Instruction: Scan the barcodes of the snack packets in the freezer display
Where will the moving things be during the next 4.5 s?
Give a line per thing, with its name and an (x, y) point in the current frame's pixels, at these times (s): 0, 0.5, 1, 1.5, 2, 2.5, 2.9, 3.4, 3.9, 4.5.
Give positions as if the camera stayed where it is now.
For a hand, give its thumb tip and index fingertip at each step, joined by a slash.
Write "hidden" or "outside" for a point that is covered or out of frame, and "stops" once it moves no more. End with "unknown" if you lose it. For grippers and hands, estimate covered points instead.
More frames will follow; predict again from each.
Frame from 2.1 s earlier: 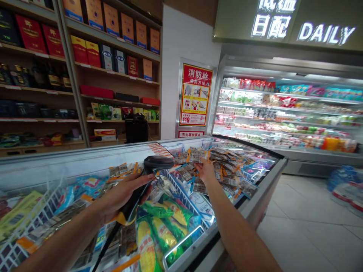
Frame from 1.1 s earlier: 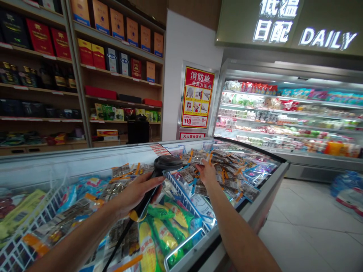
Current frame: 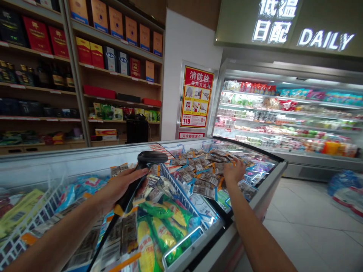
black and yellow barcode scanner: (140, 175) (134, 173) (132, 170) (136, 174) (140, 178) (139, 177) (135, 175) (130, 170) (134, 173) (140, 178)
orange-edged clear snack packet: hidden (154, 170) (155, 173) (168, 176) (187, 160) (191, 159) (197, 157) hidden hidden hidden
orange-edged clear snack packet: hidden hidden hidden hidden hidden hidden hidden hidden (156, 180) (169, 190)
left hand: (150, 169)/(148, 179) (145, 167)/(144, 176) (141, 163)/(141, 175) (148, 167)/(145, 175) (150, 172)/(147, 181) (149, 170)/(146, 179) (148, 168)/(144, 178) (139, 163)/(138, 175) (146, 166)/(143, 177) (152, 170)/(149, 181)
right hand: (228, 164)/(233, 159) (157, 172)/(158, 166) (164, 173)/(158, 173) (163, 182)/(172, 181) (193, 163)/(191, 158) (196, 162)/(196, 156) (205, 155)/(204, 152) (145, 176)/(145, 168) (163, 175)/(160, 173) (169, 181)/(173, 176)

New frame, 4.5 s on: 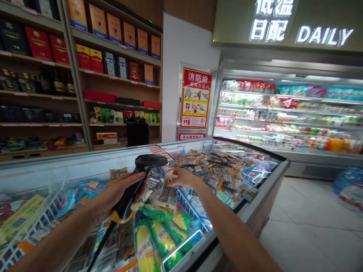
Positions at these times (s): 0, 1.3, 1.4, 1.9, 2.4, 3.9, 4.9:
black and yellow barcode scanner: (136, 181) (143, 185) (143, 185) (138, 180) (108, 162) (140, 183) (132, 179)
orange-edged clear snack packet: (168, 193) (212, 159) (210, 160) hidden hidden hidden hidden
orange-edged clear snack packet: hidden hidden hidden hidden hidden (188, 164) (203, 158)
left hand: (148, 173)/(146, 185) (154, 177)/(151, 188) (153, 177)/(150, 189) (149, 174)/(147, 184) (114, 154)/(122, 158) (150, 175)/(147, 186) (142, 170)/(142, 179)
right hand: (168, 184)/(172, 178) (220, 156)/(225, 152) (220, 159)/(225, 153) (183, 172)/(183, 167) outside/(74, 241) (192, 166)/(192, 161) (211, 154)/(211, 151)

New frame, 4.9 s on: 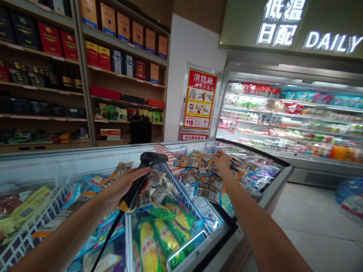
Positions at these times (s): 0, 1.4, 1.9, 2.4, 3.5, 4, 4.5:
black and yellow barcode scanner: (142, 176) (143, 182) (145, 178) (142, 176) (92, 154) (98, 154) (125, 164)
orange-edged clear snack packet: hidden (188, 159) (192, 160) (206, 155) hidden hidden hidden
left hand: (152, 168)/(150, 177) (154, 173)/(151, 184) (155, 172)/(153, 182) (154, 169)/(151, 180) (101, 147)/(107, 151) (108, 147)/(111, 154) (137, 160)/(135, 167)
right hand: (215, 156)/(216, 152) (189, 160)/(193, 159) (192, 162)/(196, 161) (213, 154)/(211, 154) (64, 219)/(80, 193) (96, 200)/(108, 175) unknown

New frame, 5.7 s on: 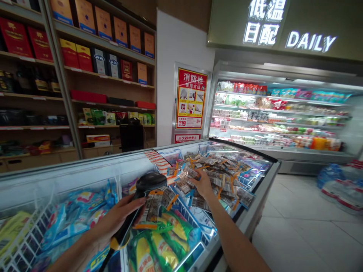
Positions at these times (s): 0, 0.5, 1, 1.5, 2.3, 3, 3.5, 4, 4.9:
black and yellow barcode scanner: (137, 203) (143, 201) (138, 199) (136, 198) (130, 198) (133, 197) (134, 199) (137, 203) (135, 197)
orange-edged clear snack packet: (187, 179) (188, 173) (193, 166) hidden hidden hidden hidden hidden hidden
orange-edged clear snack packet: hidden hidden hidden hidden (155, 190) (172, 181) (178, 173) (184, 168) hidden
left hand: (147, 198)/(144, 208) (152, 197)/(150, 207) (149, 193)/(147, 203) (149, 190)/(144, 202) (141, 190)/(140, 202) (144, 190)/(141, 203) (143, 192)/(141, 206) (147, 195)/(146, 207) (145, 191)/(143, 203)
right hand: (191, 179)/(193, 171) (191, 176)/(192, 167) (196, 171)/(197, 164) (226, 165)/(231, 162) (168, 192)/(172, 186) (172, 180)/(172, 177) (179, 170)/(182, 168) (186, 169)/(190, 167) unknown

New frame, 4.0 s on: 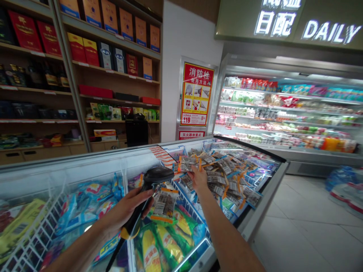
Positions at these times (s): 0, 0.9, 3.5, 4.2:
black and yellow barcode scanner: (145, 197) (142, 191) (133, 186) (134, 186)
left hand: (154, 190)/(153, 201) (153, 185)/(150, 197) (144, 179)/(142, 192) (144, 179)/(144, 192)

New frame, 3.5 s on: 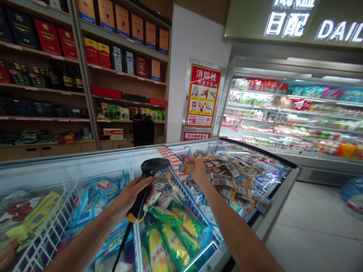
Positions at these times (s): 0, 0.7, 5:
black and yellow barcode scanner: (145, 184) (146, 184) (210, 182)
left hand: (155, 177)/(153, 190) (155, 178)/(154, 191) (179, 173)/(176, 171)

